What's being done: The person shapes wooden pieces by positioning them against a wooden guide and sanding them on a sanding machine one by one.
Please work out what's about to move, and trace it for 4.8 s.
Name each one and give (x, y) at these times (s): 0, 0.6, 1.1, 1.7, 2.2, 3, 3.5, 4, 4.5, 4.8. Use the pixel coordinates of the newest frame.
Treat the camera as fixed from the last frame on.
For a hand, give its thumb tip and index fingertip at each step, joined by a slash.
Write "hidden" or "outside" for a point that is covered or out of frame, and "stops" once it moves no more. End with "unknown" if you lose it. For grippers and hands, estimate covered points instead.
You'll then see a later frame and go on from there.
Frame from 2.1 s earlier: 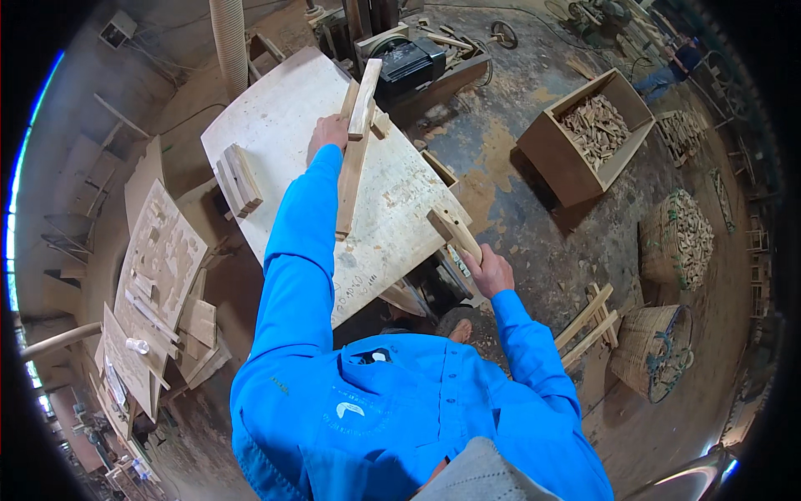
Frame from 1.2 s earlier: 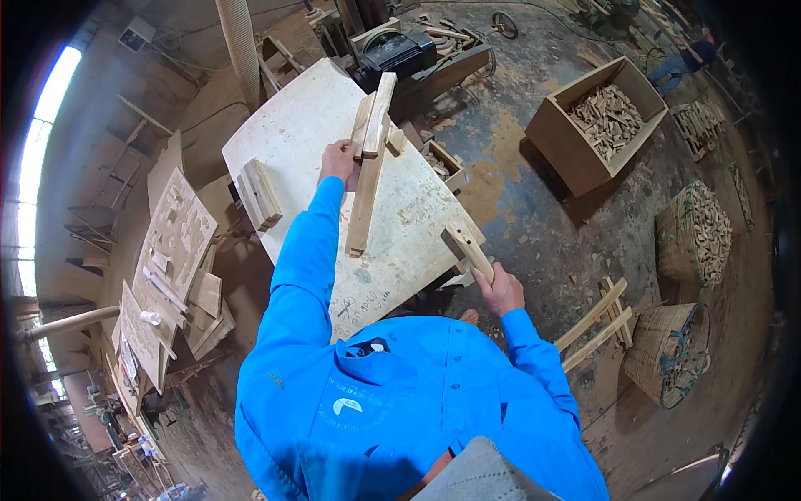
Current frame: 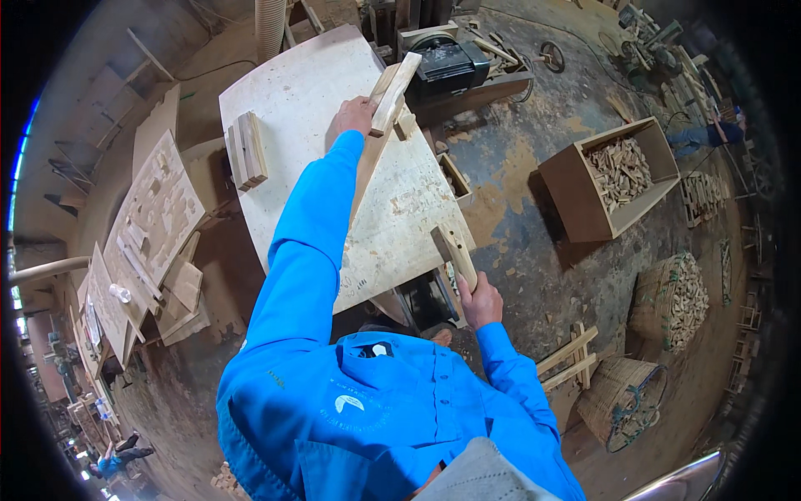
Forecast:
small wooden piece: (382, 85) (379, 80) (384, 96) (379, 127) (398, 126) (406, 120) (412, 123) (412, 120) (404, 117) (403, 116)
white sliding table with wooden guide and handle: (340, 169) (342, 155) (354, 179) (359, 210) (359, 211) (356, 202) (365, 201) (362, 201) stops
left hand: (372, 102)/(366, 99) (374, 92)/(367, 90) (379, 111)/(377, 110) (365, 144)/(357, 132) (387, 134)/(383, 133) (402, 135)/(399, 129) (402, 152)/(409, 131) (404, 147)/(410, 131) (398, 130)/(394, 130) (394, 126)/(388, 122)
right hand: (460, 277)/(473, 282) (460, 261)/(474, 270) (458, 284)/(473, 288) (465, 313)/(476, 316) (476, 324)/(487, 326) (481, 324)/(493, 328) (491, 330)/(501, 332) (487, 325)/(500, 330) (478, 318)/(491, 324) (474, 319)/(486, 323)

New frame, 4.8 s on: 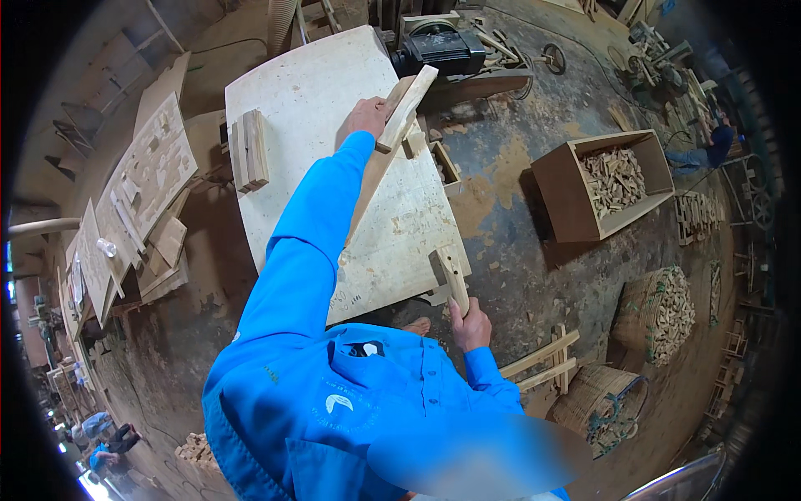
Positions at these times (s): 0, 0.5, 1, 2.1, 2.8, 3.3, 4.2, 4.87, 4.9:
left hand: (387, 105)/(382, 101) (385, 101)/(379, 97) (387, 94)/(384, 90) (292, 110)/(323, 103) (311, 127)/(348, 123) (324, 134)/(359, 132) (331, 140)/(356, 174) (362, 124)/(353, 119) (364, 122)/(356, 116)

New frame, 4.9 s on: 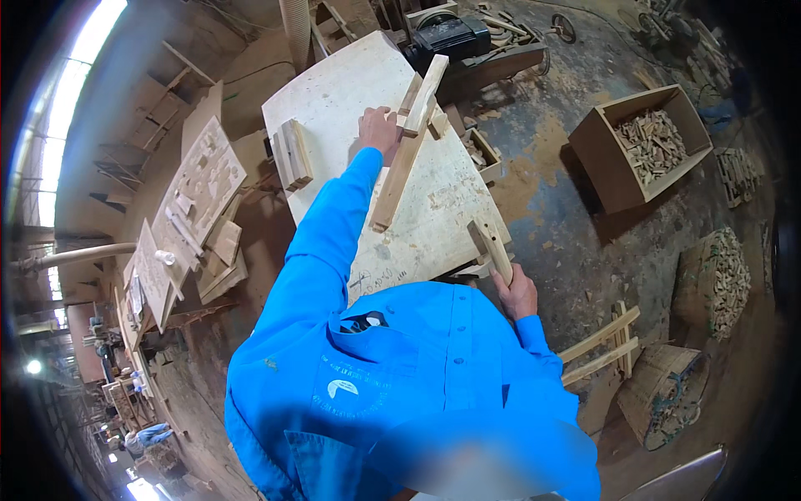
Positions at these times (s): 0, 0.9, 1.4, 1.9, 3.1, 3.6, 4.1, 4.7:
small wooden piece: (411, 94) (417, 83) (419, 90) (419, 85) hidden (403, 78) (430, 90) (418, 85)
white sliding table with wooden guide and handle: (378, 167) (385, 165) (383, 163) (385, 161) (355, 140) (393, 177) (392, 171) (384, 165)
left hand: (395, 114)/(388, 111) (415, 104)/(416, 95) (416, 100)/(411, 103) (414, 95)/(410, 97) (375, 64)/(374, 65) (401, 77)/(398, 80) (426, 91)/(422, 93) (416, 94)/(410, 86)
right hand: (494, 271)/(507, 272) (499, 276)/(514, 280) (497, 276)/(511, 280) (493, 280)/(509, 283) (469, 231)/(487, 235) (487, 260)/(502, 257) (495, 278)/(511, 277) (498, 277)/(515, 285)

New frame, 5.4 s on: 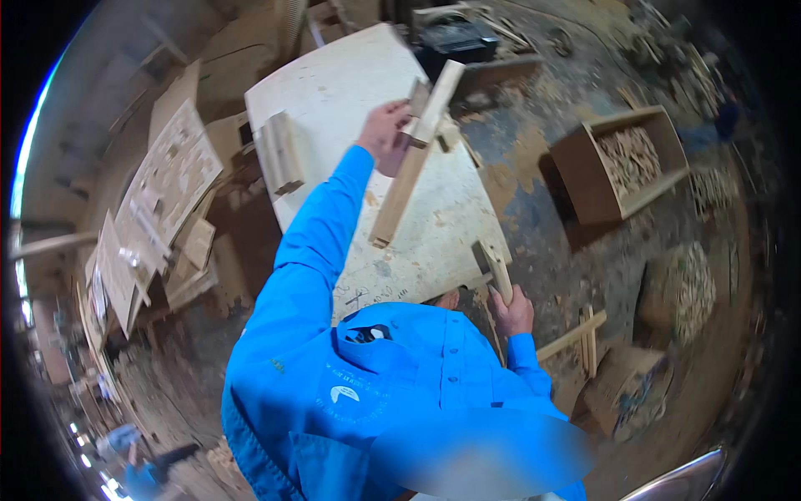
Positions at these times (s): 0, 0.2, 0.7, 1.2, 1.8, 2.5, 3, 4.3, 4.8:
small wooden piece: (417, 100) (417, 128) (394, 194) (392, 163) (421, 92) (435, 95) (438, 88) (417, 51) (413, 46)
white sliding table with wooden guide and handle: (372, 169) (370, 175) (377, 173) (365, 184) (382, 175) (382, 171) (380, 169) (358, 124) (357, 120)
left hand: (410, 111)/(412, 105) (423, 147)/(427, 140) (386, 204)/(391, 193) (390, 179)/(388, 168) (420, 103)/(419, 95) (429, 98)/(426, 103) (429, 90)/(428, 94) (411, 54)/(408, 58) (406, 50)/(403, 54)
right hand: (492, 291)/(506, 296) (498, 290)/(510, 293) (481, 250)/(487, 246) (490, 282)/(500, 257) (501, 301)/(514, 305) (498, 303)/(510, 306) (494, 306)/(507, 309) (478, 255)/(494, 260) (474, 246)/(490, 251)

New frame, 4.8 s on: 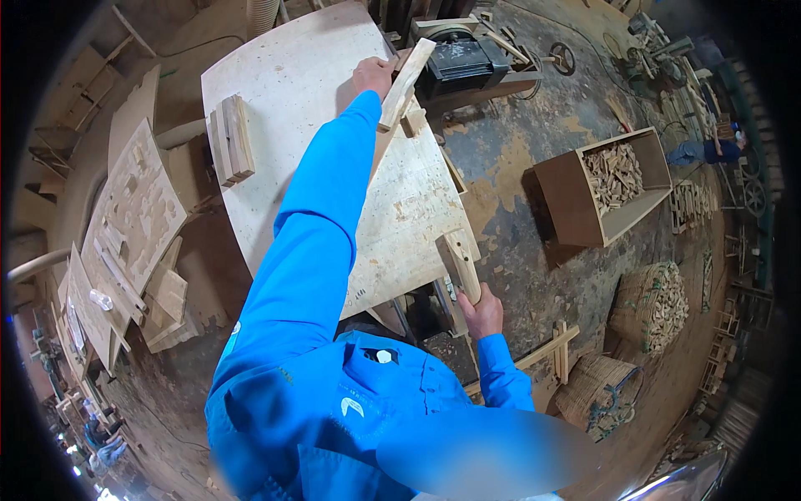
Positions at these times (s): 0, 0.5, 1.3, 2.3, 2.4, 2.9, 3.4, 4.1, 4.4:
small wooden piece: (400, 59) (399, 58) (405, 65) (429, 112) (430, 114) (419, 105) (468, 295) hidden hidden
white sliding table with wooden guide and handle: (334, 157) (334, 156) (337, 162) (365, 219) (365, 223) (366, 236) (400, 257) stops
left hand: (392, 64)/(388, 68) (391, 62)/(386, 68) (401, 73)/(395, 77) (431, 114)/(417, 113) (434, 116)/(419, 115) (407, 114)/(404, 110) (452, 308)/(454, 290) (428, 309)/(430, 292) (392, 297)/(392, 282)
right hand: (459, 292)/(474, 295) (457, 289)/(473, 294) (461, 297)/(476, 299) (475, 347)/(488, 347) (475, 349)/(488, 350) (475, 354)/(489, 351) (470, 297)/(475, 281) (630, 262)/(620, 263) (501, 292)/(509, 277)

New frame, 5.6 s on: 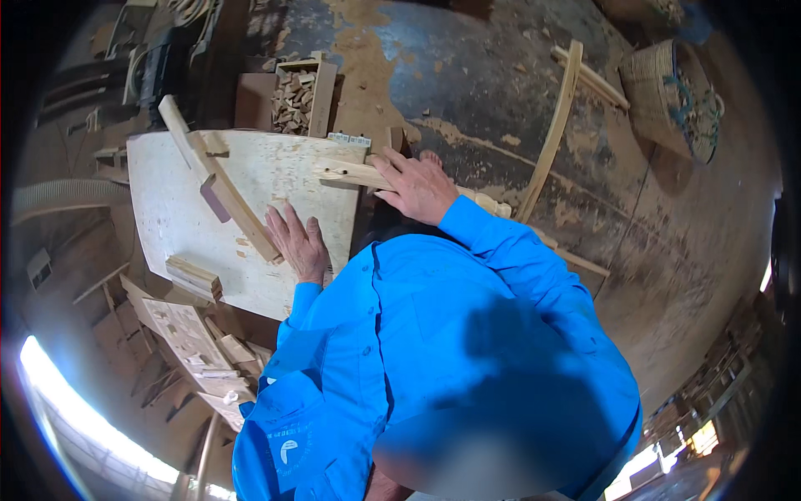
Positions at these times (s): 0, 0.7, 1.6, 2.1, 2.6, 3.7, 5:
white sliding table with wooden guide and handle: (244, 213) (256, 211) (244, 272) (252, 226) (255, 199) (254, 191) (223, 247)
left hand: (313, 217)/(285, 202) (309, 220)/(283, 205) (310, 203)/(287, 189) (302, 217)/(278, 204) (297, 230)/(274, 217) unknown
right hand: (383, 197)/(378, 159) (423, 183)/(425, 176) (430, 153)/(450, 155) (409, 203)/(428, 184) (416, 220)/(421, 201) (418, 226)/(417, 202) (426, 184)/(433, 162)

